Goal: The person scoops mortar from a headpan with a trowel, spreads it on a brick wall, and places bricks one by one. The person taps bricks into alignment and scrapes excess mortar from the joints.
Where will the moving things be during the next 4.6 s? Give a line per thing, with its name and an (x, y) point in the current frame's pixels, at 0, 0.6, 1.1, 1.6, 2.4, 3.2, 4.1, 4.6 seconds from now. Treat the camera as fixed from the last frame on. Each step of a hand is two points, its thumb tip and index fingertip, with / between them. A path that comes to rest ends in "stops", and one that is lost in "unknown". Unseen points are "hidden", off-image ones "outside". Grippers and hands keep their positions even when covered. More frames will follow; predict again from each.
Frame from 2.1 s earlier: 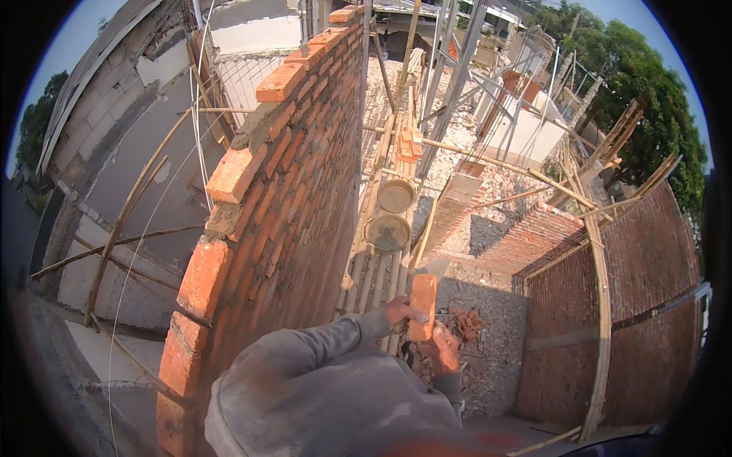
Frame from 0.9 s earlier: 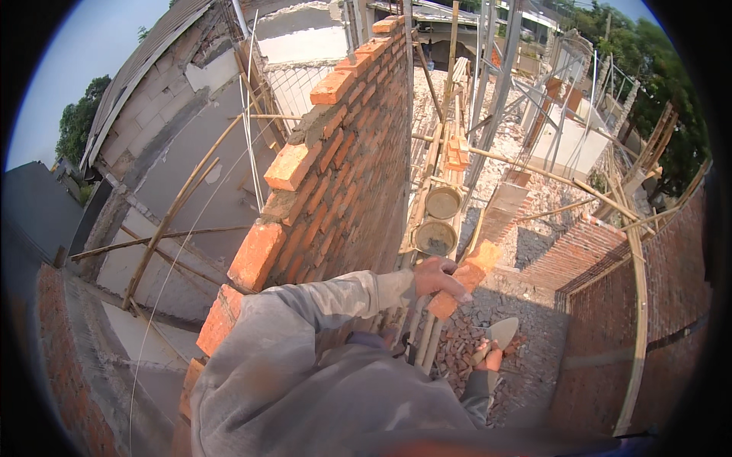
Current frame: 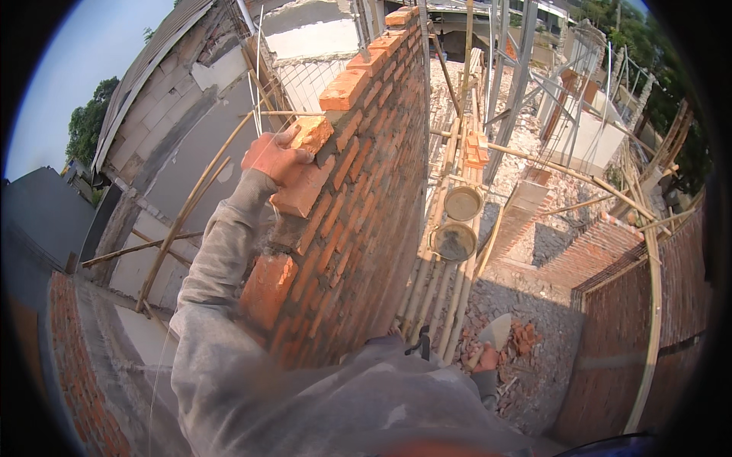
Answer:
orange clay brick: (307, 139) (315, 128) (322, 129) (318, 135) (309, 136) (305, 143) (308, 143) (311, 139)
steel trowel with wooden handle: (493, 337) (478, 305) (460, 270) (461, 109) (316, 48) (303, 61) (306, 68) (313, 78)
left hand: (305, 160)/(297, 138) (321, 143)/(307, 122) (325, 138)/(305, 113) (322, 163)/(289, 123) (327, 158)/(292, 125) (313, 168)/(286, 134) (315, 166)/(286, 130) (314, 155)/(290, 132)
right hand: (487, 341)/(479, 346) (467, 330)/(461, 335) (458, 283)/(455, 283) (477, 165)/(475, 152) (371, 56)/(360, 44) (362, 72)/(350, 69) (361, 64)/(361, 63) (371, 76)/(361, 69)

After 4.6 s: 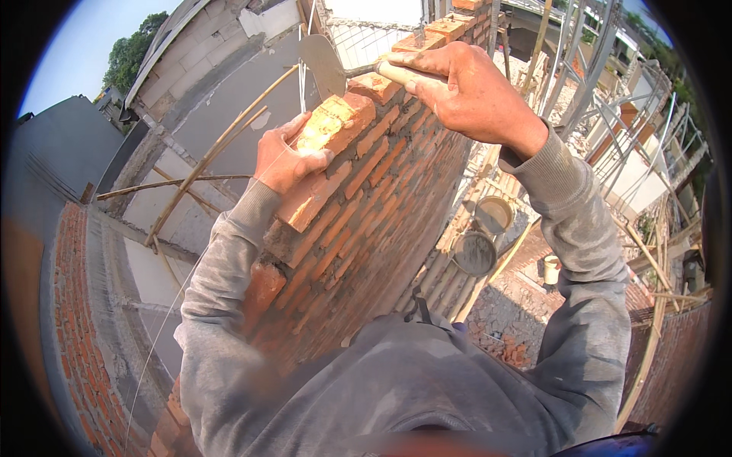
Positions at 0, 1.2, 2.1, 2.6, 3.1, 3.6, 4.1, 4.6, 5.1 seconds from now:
steel trowel with wooden handle: (332, 67) (320, 23) (406, 152) (364, 206) (476, 220) (420, 162) (413, 173) (398, 163) (444, 148)
left hand: (327, 157)/(307, 118) (334, 156)/(312, 117) (325, 163)/(348, 108) (329, 162)/(346, 108) (333, 157)/(348, 105) (366, 96)/(382, 75) (371, 97)/(387, 78) (372, 97)/(389, 77) (379, 92)/(385, 71)
right hand: (413, 78)/(401, 63) (415, 66)/(403, 47) (384, 197)/(383, 209) (354, 267)/(343, 278) (465, 255)/(474, 262) (393, 222)/(395, 231) (383, 219)/(382, 233) (378, 222)/(381, 231) (435, 205)/(434, 204)

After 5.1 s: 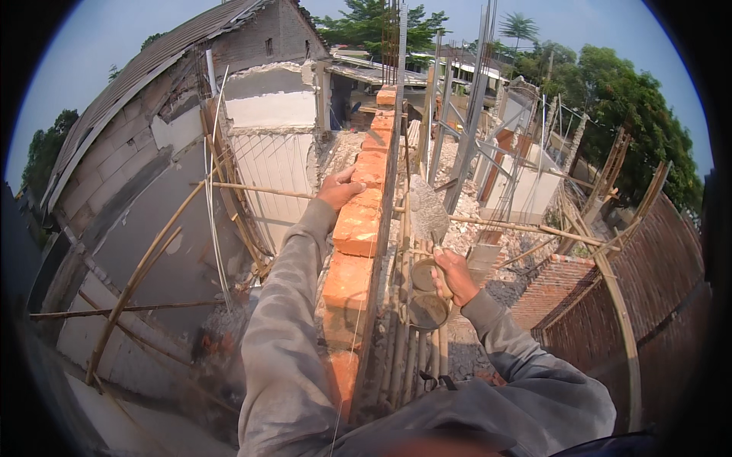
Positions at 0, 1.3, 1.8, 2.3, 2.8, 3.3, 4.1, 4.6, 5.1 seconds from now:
steel trowel with wooden handle: (429, 217) (423, 147) (418, 131) (419, 131) (407, 131) (421, 128) (420, 134) (413, 143) (404, 143)
left hand: (365, 186)/(356, 168) (326, 156)/(314, 150) (356, 140)/(352, 136) (369, 144)/(368, 136) (372, 143)/(368, 132) (359, 138)/(358, 131) (362, 151)/(348, 138) (268, 250)/(246, 234) (310, 331)/(289, 301)
right hand: (436, 260)/(432, 260) (419, 176)/(416, 178) (411, 159)/(408, 157) (406, 156)/(409, 150) (403, 157)/(403, 150) (408, 153)/(408, 148) (404, 160)/(403, 156) (403, 165)/(401, 165) (418, 163)/(414, 166)

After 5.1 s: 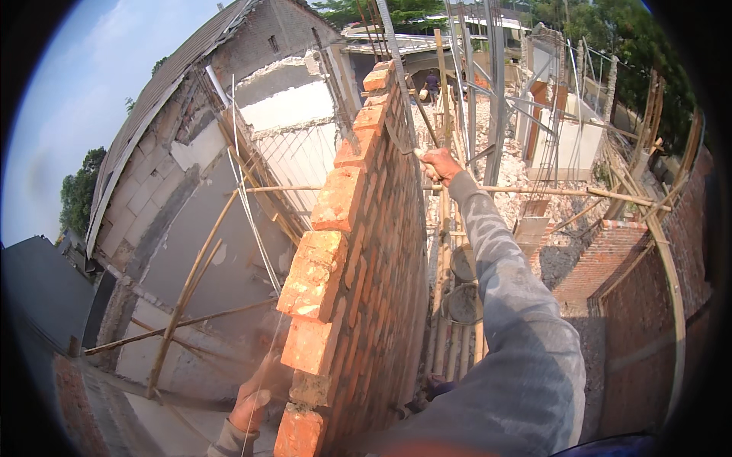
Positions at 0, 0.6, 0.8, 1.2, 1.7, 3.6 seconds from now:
steel trowel with wooden handle: (400, 135) (418, 152) (390, 168) (383, 248) (442, 345) (477, 362)
left hand: (268, 398)/(269, 352) (288, 384)/(300, 357) (289, 386)/(302, 357) (300, 379)/(313, 347) (338, 364)/(305, 318) (548, 270)/(541, 250)
right hand: (422, 157)/(418, 160) (440, 179)/(434, 179) (413, 202)/(408, 199) (420, 299)/(415, 283) (475, 390)/(466, 381) (475, 403)/(473, 406)

